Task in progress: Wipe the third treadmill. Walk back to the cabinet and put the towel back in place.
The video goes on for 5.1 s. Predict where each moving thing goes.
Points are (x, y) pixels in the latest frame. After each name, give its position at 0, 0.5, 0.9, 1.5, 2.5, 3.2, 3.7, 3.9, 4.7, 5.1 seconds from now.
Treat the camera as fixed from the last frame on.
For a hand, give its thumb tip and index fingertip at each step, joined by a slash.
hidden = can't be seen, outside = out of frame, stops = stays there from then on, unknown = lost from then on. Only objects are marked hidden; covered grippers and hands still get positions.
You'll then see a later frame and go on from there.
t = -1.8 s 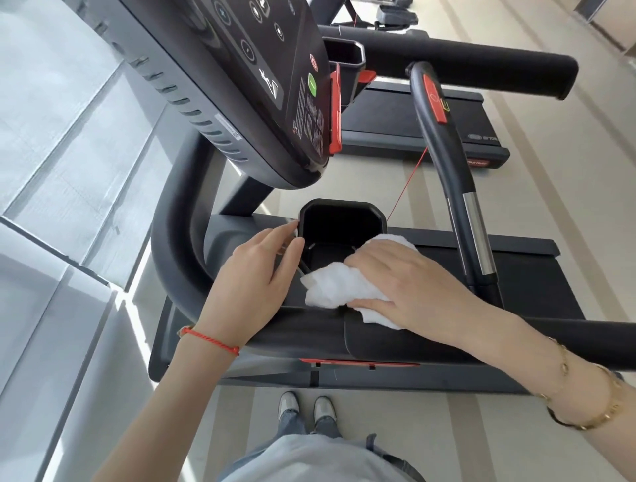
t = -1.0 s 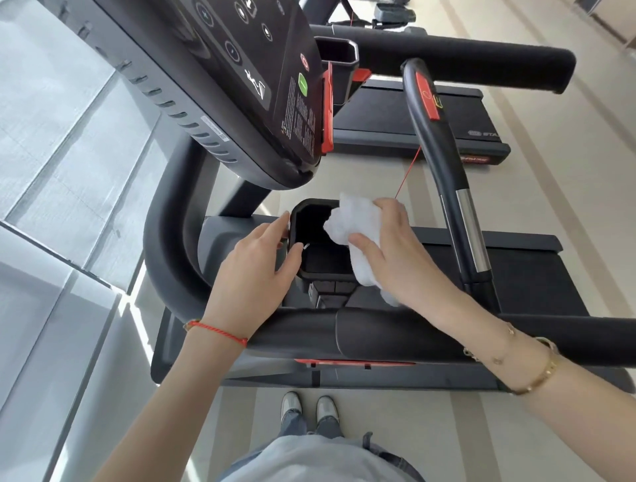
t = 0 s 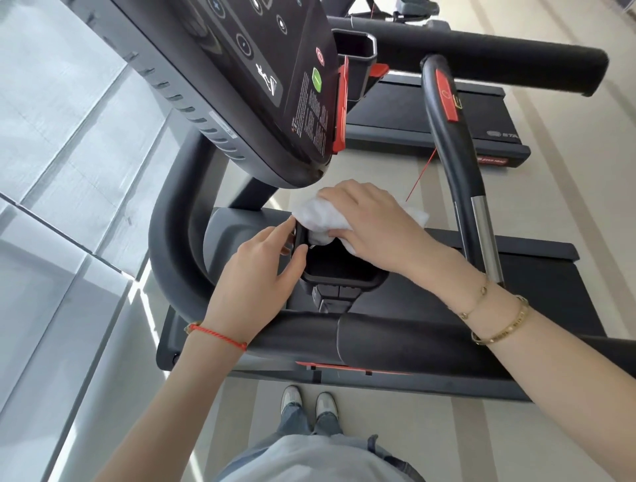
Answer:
white towel: (333, 217) (371, 260) (380, 325) (574, 346) outside outside outside outside outside outside
left hand: (303, 245)/(300, 218) (302, 256)/(302, 227) (340, 291)/(349, 264) (508, 341)/(509, 320) outside outside outside outside outside outside
right hand: (333, 229)/(324, 194) (366, 253)/(362, 221) (375, 332)/(371, 292) (589, 346)/(567, 331) outside outside outside outside outside outside

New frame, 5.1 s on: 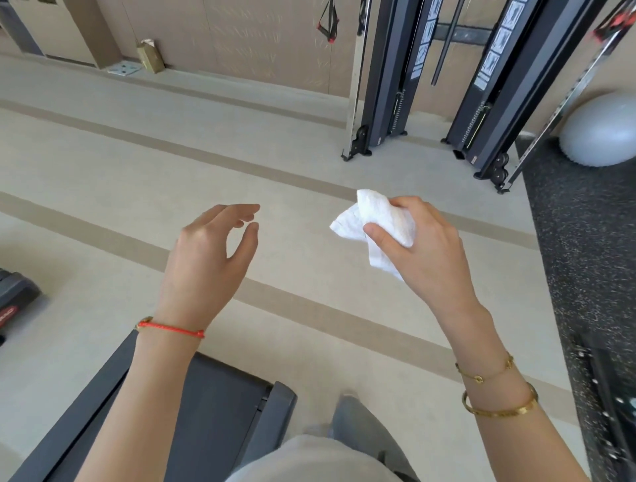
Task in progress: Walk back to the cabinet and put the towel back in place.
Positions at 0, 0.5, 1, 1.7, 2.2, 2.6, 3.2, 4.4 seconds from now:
white towel: (376, 226) (349, 113) (285, 67) (211, 22) outside outside outside outside
left hand: (248, 226)/(255, 212) (276, 116)/(278, 112) (233, 71)/(232, 69) (166, 27)/(167, 24) outside outside outside outside
right hand: (372, 222)/(388, 205) (346, 108)/(355, 102) (282, 62)/(288, 60) (208, 17)/(214, 17) outside outside outside outside

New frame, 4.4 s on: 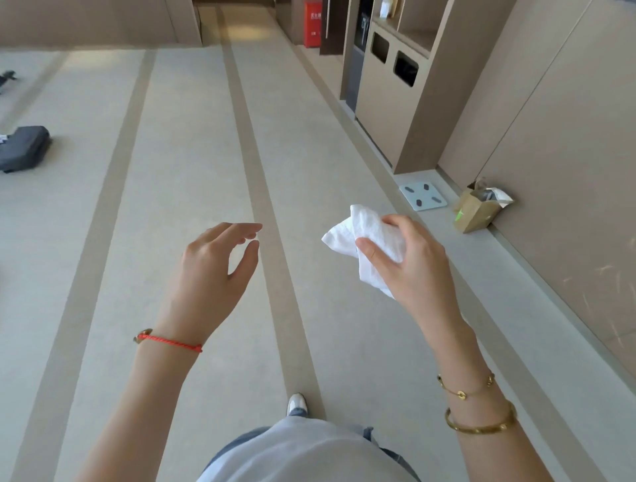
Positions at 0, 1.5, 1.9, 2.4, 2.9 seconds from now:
white towel: (366, 242) (332, 21) (353, 17) (386, 3) (413, 9)
left hand: (249, 244)/(258, 230) (300, 9)/(303, 10) (328, 6)/(331, 8) outside outside
right hand: (362, 238)/(380, 224) (330, 16)/(338, 18) (352, 13)/(359, 15) outside/(391, 2) (412, 4)/(419, 9)

